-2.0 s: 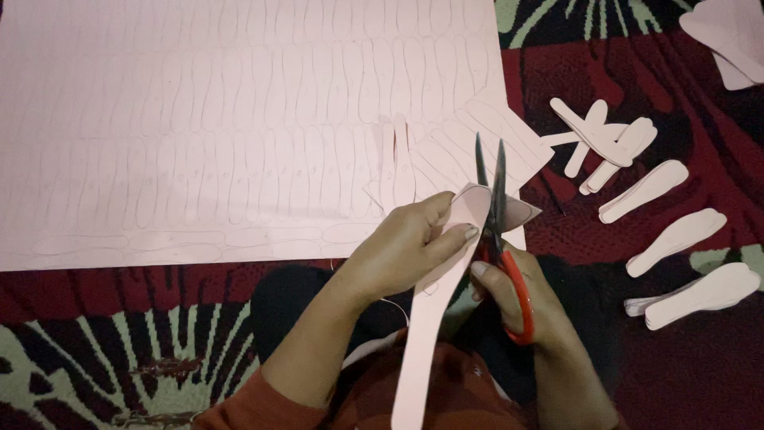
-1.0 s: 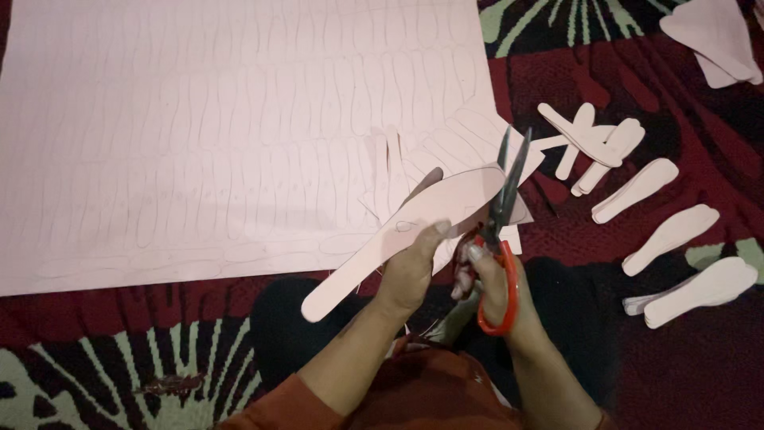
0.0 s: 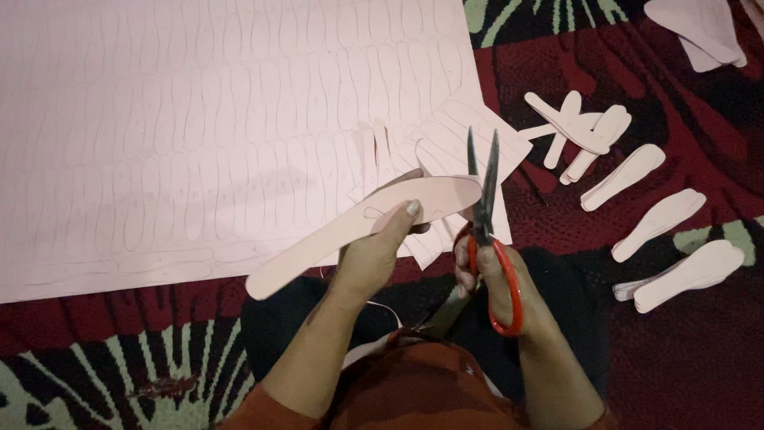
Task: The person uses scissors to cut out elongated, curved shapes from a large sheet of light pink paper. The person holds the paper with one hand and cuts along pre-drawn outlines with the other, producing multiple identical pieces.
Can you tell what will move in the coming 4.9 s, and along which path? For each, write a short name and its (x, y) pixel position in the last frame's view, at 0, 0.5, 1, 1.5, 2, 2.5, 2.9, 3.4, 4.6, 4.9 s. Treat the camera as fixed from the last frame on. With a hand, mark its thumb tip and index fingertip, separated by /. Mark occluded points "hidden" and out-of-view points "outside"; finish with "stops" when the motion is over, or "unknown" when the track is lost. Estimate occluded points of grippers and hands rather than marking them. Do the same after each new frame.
red-handled scissors: (483, 229) (468, 238) (465, 238) (466, 241) (462, 244) (460, 242) (458, 243) (464, 243) (473, 232) (488, 226)
elongated pink paper cutout: (368, 220) (340, 185) (335, 171) (336, 161) (339, 150) (344, 134) (367, 121) (378, 132) (394, 145) (410, 149)
left hand: (413, 206)/(419, 187) (393, 186)/(397, 172) (437, 200)/(436, 197) (433, 200)/(429, 199) (424, 206)/(417, 201) (419, 189)/(408, 173) (433, 203)/(423, 181) (436, 211)/(424, 186) (437, 211)/(427, 196) (432, 198)/(420, 195)
right hand: (487, 245)/(459, 266) (469, 257)/(456, 278) (462, 259)/(442, 264) (463, 270)/(452, 280) (460, 273)/(459, 285) (454, 272)/(461, 284) (463, 267)/(440, 271) (454, 272)/(442, 266) (467, 249)/(459, 268) (485, 238)/(472, 261)

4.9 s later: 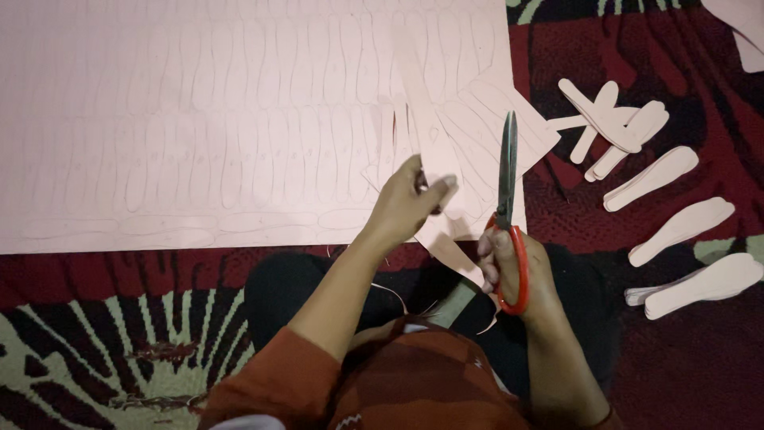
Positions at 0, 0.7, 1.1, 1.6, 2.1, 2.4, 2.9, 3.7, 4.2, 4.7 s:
red-handled scissors: (504, 217) (523, 213) (480, 215) (470, 228) (484, 220) (467, 192) (466, 190) (472, 198) (479, 203) (479, 204)
elongated pink paper cutout: (430, 129) (440, 180) hidden hidden hidden hidden hidden hidden hidden hidden
pink paper strip with drawn outline: hidden hidden (429, 165) (434, 194) (431, 242) (456, 254) (458, 252) (464, 271) (471, 277) (473, 278)
left hand: (450, 183)/(436, 179) (437, 237)/(436, 199) (421, 162)/(425, 141) (426, 179)/(418, 151) (417, 171)/(407, 137) (443, 185)/(434, 152) (448, 187)/(437, 154) (449, 182)/(447, 166) (458, 188)/(454, 174) (451, 173)/(443, 171)
right hand: (501, 230)/(483, 252) (521, 223)/(491, 238) (467, 233)/(454, 234) (442, 261)/(446, 256) (469, 242)/(455, 233) (449, 258)/(441, 247) (458, 245)/(445, 234) (453, 246)/(440, 230) (461, 237)/(447, 232) (463, 236)/(452, 230)

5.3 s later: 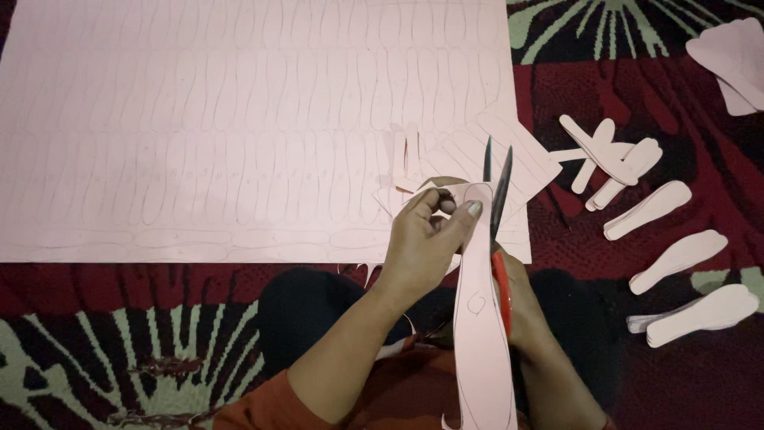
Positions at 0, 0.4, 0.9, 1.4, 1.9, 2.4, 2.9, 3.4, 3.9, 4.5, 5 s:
red-handled scissors: (494, 239) (491, 242) (492, 238) (489, 251) (504, 235) (480, 241) (484, 246) (484, 247) (482, 242) (487, 245) (487, 256)
pink paper strip with drawn outline: (479, 313) (456, 309) (435, 309) (404, 306) (421, 277) (367, 229) (367, 227) (359, 198) (371, 156) (381, 150) (391, 133)
left hand: (474, 206)/(469, 208) (471, 201)/(466, 206) (480, 211)/(474, 210) (469, 223)/(458, 218) (448, 251)/(462, 204) (462, 199)/(466, 179) (466, 210)/(470, 190) (461, 203)/(469, 184) (462, 196)/(450, 178) (470, 210)/(458, 190) (466, 217)/(444, 164)
right hand: (469, 274)/(463, 250) (475, 268)/(465, 262) (474, 267)/(455, 255) (477, 281)/(476, 284) (488, 257)/(473, 268) (475, 261)/(453, 264) (489, 266)/(457, 276) (490, 268)/(463, 280) (476, 265)/(462, 273) (491, 269)/(462, 269) (484, 280)/(472, 287)

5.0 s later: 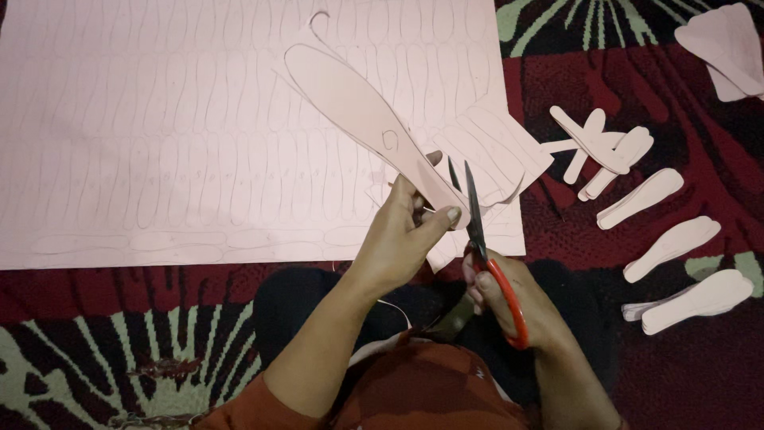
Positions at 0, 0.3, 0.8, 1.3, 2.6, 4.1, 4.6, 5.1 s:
pink paper strip with drawn outline: (380, 129) (384, 126) (388, 122) (403, 109) (427, 120) (443, 147) (453, 173) (451, 174)
left hand: (456, 210)/(434, 158) (451, 215)/(430, 159) (447, 216)/(433, 177) (436, 187)/(422, 164) (445, 191)/(438, 170) (455, 198)/(441, 167) (456, 209)/(447, 177) (458, 205)/(446, 174)
right hand: (477, 273)/(466, 280) (475, 277)/(474, 288) (472, 274)/(476, 297) (468, 274)/(471, 290) (461, 268)/(462, 286) (461, 267)/(463, 279) (460, 271)/(455, 258) (462, 272)/(458, 277)

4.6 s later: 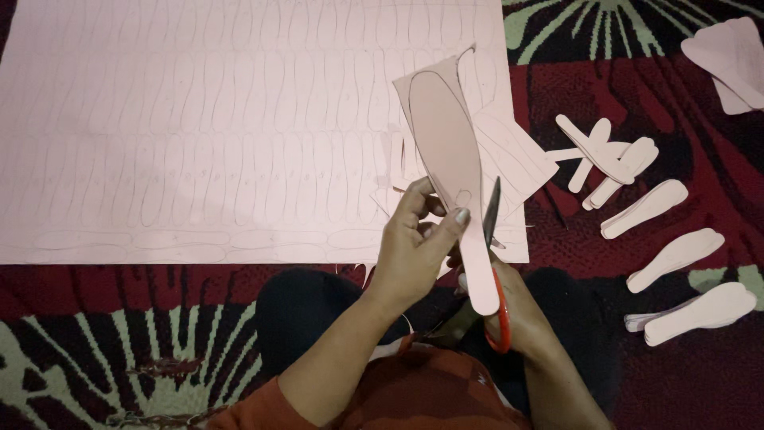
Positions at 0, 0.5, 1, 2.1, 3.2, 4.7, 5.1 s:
pink paper strip with drawn outline: (460, 179) (457, 180) (447, 184) (455, 196) (461, 228) (451, 253) (460, 267)
left hand: (462, 215)/(453, 183) (464, 211)/(452, 180) (448, 190)/(441, 164) (456, 200)/(447, 172) (461, 209)/(458, 188) (455, 207)/(454, 185) (462, 210)/(456, 182)
right hand: (463, 277)/(459, 264) (465, 278)/(461, 283) (463, 277)/(456, 269) (464, 282)/(458, 280) (474, 271)/(466, 268) (475, 279)/(473, 291) (471, 270)/(459, 255)

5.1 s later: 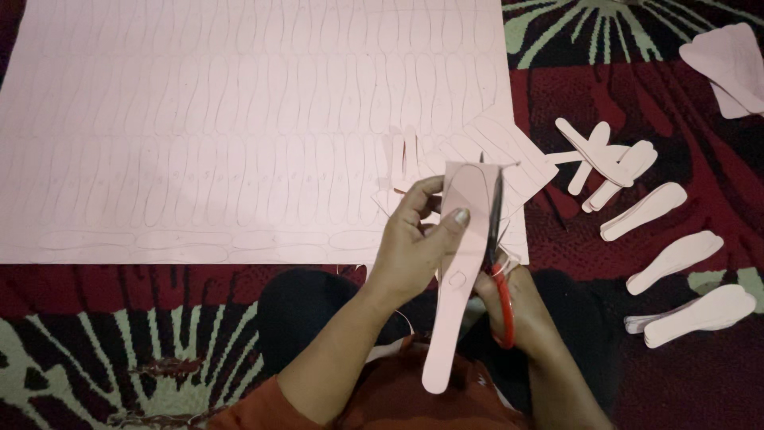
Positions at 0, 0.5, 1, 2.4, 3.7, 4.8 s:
red-handled scissors: (492, 253) (496, 254) (489, 251) (501, 241) (485, 224) (487, 248)
pink paper strip with drawn outline: (461, 268) (462, 272) (448, 270) (433, 291) (376, 221) (361, 195)
left hand: (463, 211)/(457, 184) (466, 213)/(462, 187) (458, 212)/(455, 184) (464, 243)/(463, 214) (460, 206)/(467, 201) (452, 213)/(459, 212)
right hand: (472, 271)/(460, 256) (480, 271)/(465, 264) (474, 272)/(470, 277) (489, 261)/(474, 278) (478, 245)/(461, 259) (484, 267)/(468, 282)

